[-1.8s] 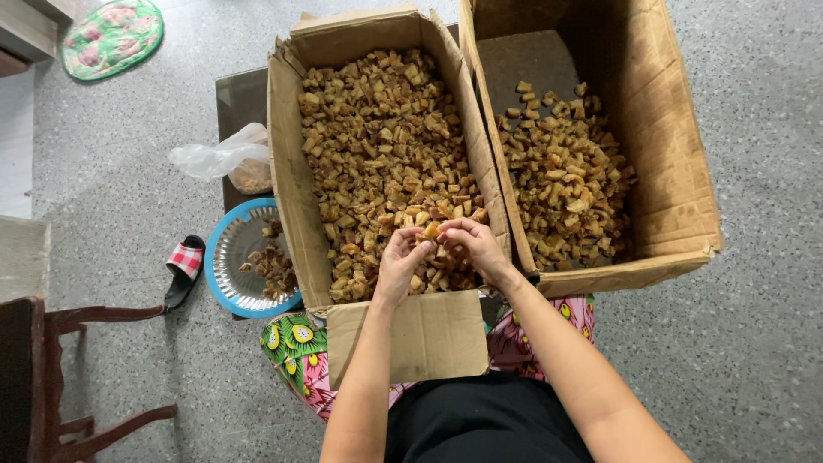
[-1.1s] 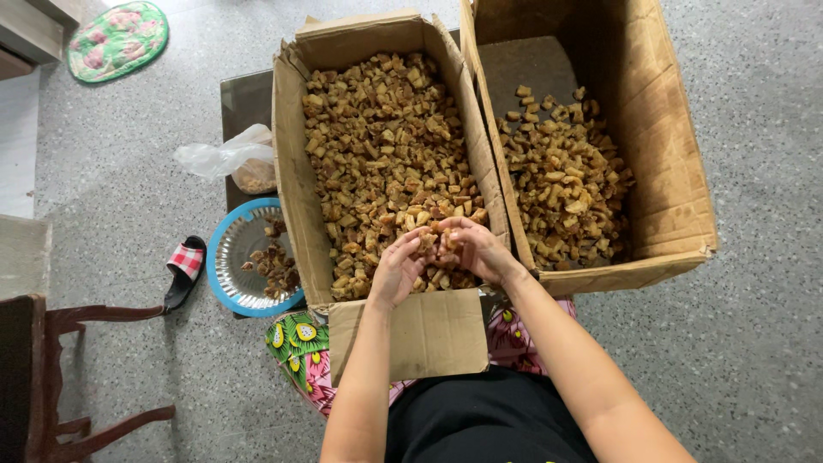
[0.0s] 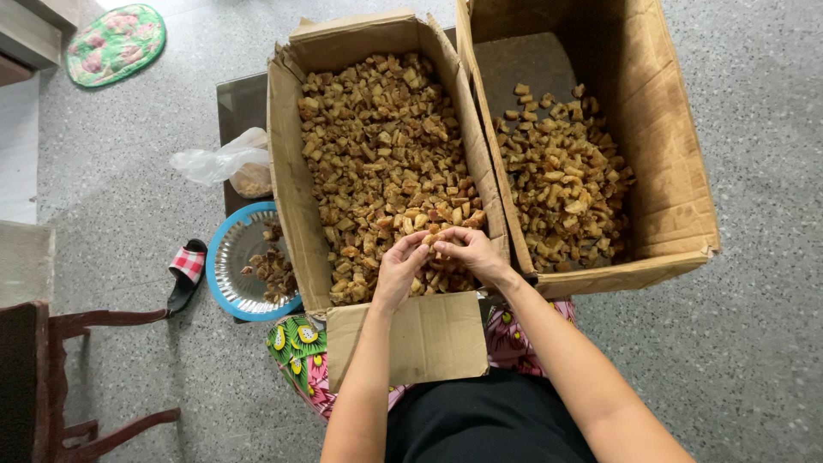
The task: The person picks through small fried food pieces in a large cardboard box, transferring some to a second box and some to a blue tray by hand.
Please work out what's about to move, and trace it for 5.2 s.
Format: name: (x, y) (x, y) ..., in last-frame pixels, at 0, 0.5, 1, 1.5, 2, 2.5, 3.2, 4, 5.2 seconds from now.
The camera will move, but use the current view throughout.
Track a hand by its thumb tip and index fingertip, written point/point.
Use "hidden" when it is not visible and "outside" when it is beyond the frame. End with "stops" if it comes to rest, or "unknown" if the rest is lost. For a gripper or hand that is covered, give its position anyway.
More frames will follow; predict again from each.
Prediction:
handful of fried food pieces: (433, 246) (432, 250) (434, 247) (433, 246) (441, 249) (436, 252) (448, 240) (567, 159) hidden
left hand: (425, 247)/(428, 233) (415, 241)/(430, 239) (433, 250)/(425, 230) (428, 249)/(422, 239) (418, 248)/(420, 229) (427, 243)/(431, 241) (435, 233)/(440, 220) (384, 239)/(378, 230) (382, 240)/(376, 229)
right hand: (437, 244)/(432, 240) (439, 250)/(434, 243) (442, 238)/(441, 253) (441, 245)/(437, 243) (448, 237)/(443, 246) (435, 256)/(433, 254) (476, 207)/(441, 220) (575, 132)/(567, 135) (413, 234)/(411, 188)

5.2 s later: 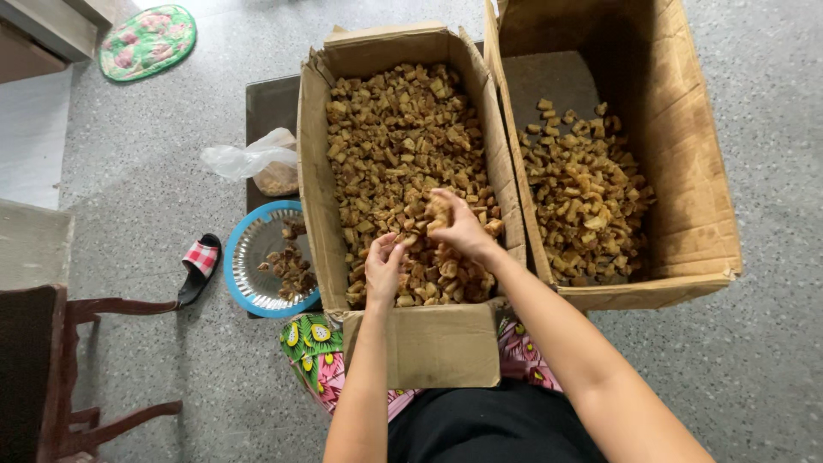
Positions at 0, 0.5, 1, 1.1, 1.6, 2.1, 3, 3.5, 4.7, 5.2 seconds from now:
handful of fried food pieces: (438, 213) (465, 237) (461, 250) (460, 256) (466, 246) (464, 240) (464, 247) (469, 235) (451, 252) (464, 244)
left hand: (400, 244)/(394, 233) (426, 232)/(433, 224) (457, 254)/(447, 235) (441, 243)/(439, 232) (423, 237)/(429, 240) (461, 255)/(458, 247) (440, 247)/(446, 240) (450, 250)/(446, 243) (401, 240)/(415, 225) (453, 220)/(459, 206)
right hand: (432, 239)/(433, 194) (494, 206)/(459, 205) (483, 218)/(441, 226) (491, 216)/(445, 224) (494, 211)/(466, 218) (497, 211)/(452, 216) (476, 219)/(452, 224) (490, 213)/(469, 207) (475, 224)/(458, 231) (484, 218)/(462, 229)

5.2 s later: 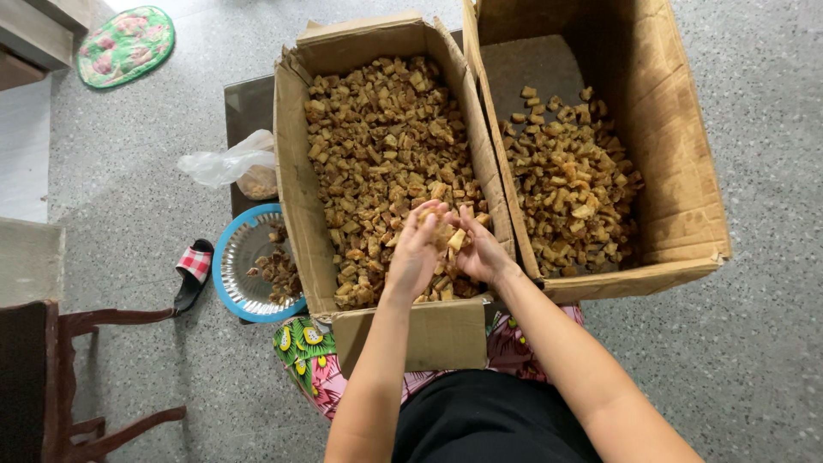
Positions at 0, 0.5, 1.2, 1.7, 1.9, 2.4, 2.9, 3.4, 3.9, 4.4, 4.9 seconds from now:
handful of fried food pieces: (447, 239) (456, 235) (439, 246) (444, 255) (445, 257) (438, 254) (434, 255) (435, 258) (436, 254) (454, 243) (519, 179)
left hand: (433, 216)/(439, 201) (396, 219)/(396, 206) (403, 239)/(410, 227) (443, 254)/(439, 229) (444, 254)/(442, 240) (423, 244)/(423, 232) (414, 239)/(423, 243) (424, 241)/(426, 237) (397, 239)/(405, 237) (416, 225)/(416, 217) (393, 242)/(393, 224)
right hand: (467, 211)/(446, 223) (483, 201)/(456, 210) (459, 223)/(445, 221) (449, 229)/(440, 242) (447, 226)/(437, 234) (439, 244)/(428, 235) (436, 242)/(425, 231) (437, 243)/(430, 238) (450, 233)/(443, 228) (480, 208)/(447, 217) (531, 154)/(521, 161)

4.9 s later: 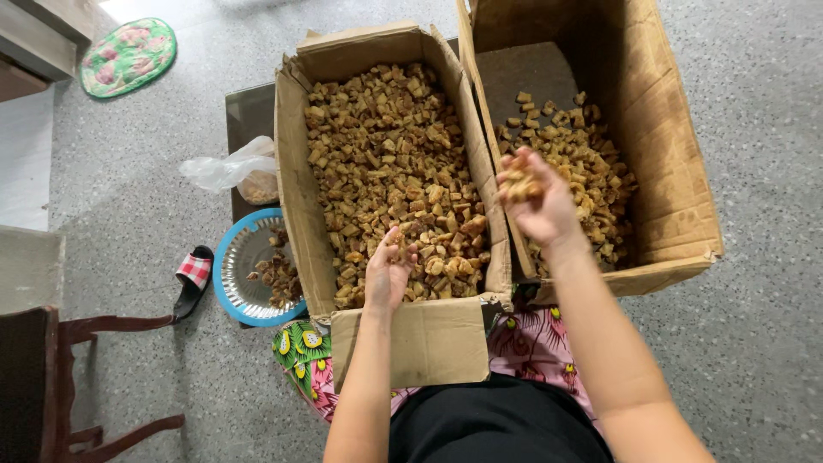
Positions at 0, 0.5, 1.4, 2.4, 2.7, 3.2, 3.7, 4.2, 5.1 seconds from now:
small handful of fried food pieces: (401, 247) (405, 245) (434, 250) (431, 250) (436, 246) (432, 245) (433, 244) (431, 249) (430, 252)
left hand: (395, 242)/(395, 225) (391, 236)/(403, 234) (435, 258)/(431, 237) (415, 244)/(426, 235) (423, 249)/(427, 237) (426, 251)/(423, 232) (413, 245)/(420, 242) (431, 253)/(422, 234) (392, 241)/(408, 243)
right hand: (531, 156)/(521, 163) (473, 186)/(468, 179) (441, 252)/(431, 236) (442, 234)/(443, 248) (449, 231)/(438, 243) (446, 235)/(434, 236) (439, 247)/(431, 240) stops

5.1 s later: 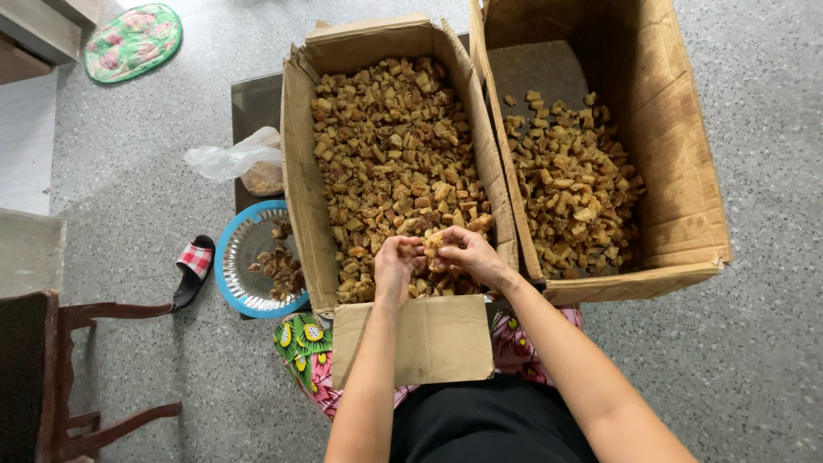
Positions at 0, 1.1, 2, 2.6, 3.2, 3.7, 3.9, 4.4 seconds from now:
left hand: (393, 235)/(410, 238) (421, 246)/(422, 241) (425, 244)/(432, 240) (430, 250)/(422, 225) (430, 248)/(432, 239) (424, 246)/(432, 238) (414, 245)/(421, 240) (409, 239)/(415, 244)
right hand: (440, 248)/(433, 241) (446, 241)/(438, 233) (439, 259)/(430, 238) (447, 238)/(439, 235) (443, 242)/(440, 239) (451, 234)/(440, 235) (460, 227)/(446, 223) (443, 247)/(433, 246)

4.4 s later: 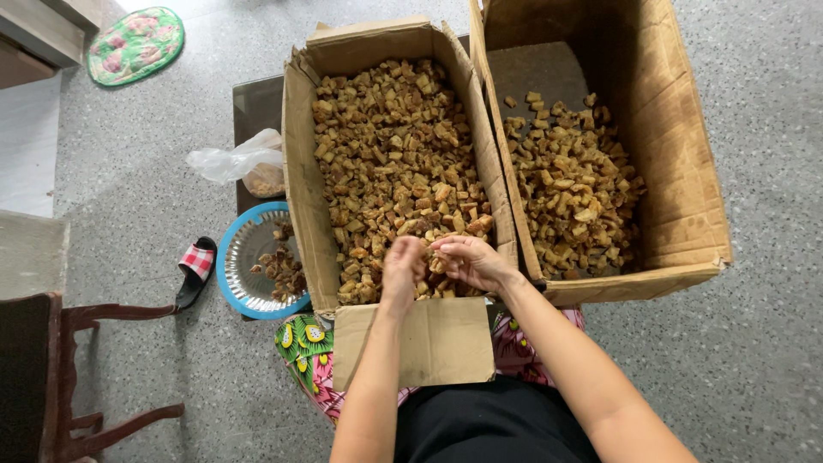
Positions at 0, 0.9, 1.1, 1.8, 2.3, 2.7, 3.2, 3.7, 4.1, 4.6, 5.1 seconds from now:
small handful of fried food pieces: (438, 255) (454, 239) (534, 196) hidden hidden hidden hidden hidden hidden hidden hidden
handful of fried food pieces: hidden hidden hidden hidden hidden (446, 254) (454, 222) (440, 235) (433, 235) (446, 246) (448, 239)
left hand: (410, 239)/(415, 244) (389, 215)/(403, 217) (343, 240)/(347, 236) (343, 248)/(340, 235) (351, 249)/(349, 236) (354, 248)/(354, 238) (416, 220)/(433, 215) (419, 223)/(437, 225) (412, 228)/(425, 215) (432, 233)/(449, 224) (402, 230)/(410, 219)
right hand: (444, 246)/(434, 246) (460, 211)/(445, 217) (532, 170)/(526, 167) (432, 216)/(444, 186) (421, 279)/(428, 235) (438, 281)/(435, 246) (466, 185)/(443, 196) (468, 204)/(445, 199) (471, 203)/(450, 208) (463, 209)/(439, 224) (475, 200)/(441, 208)

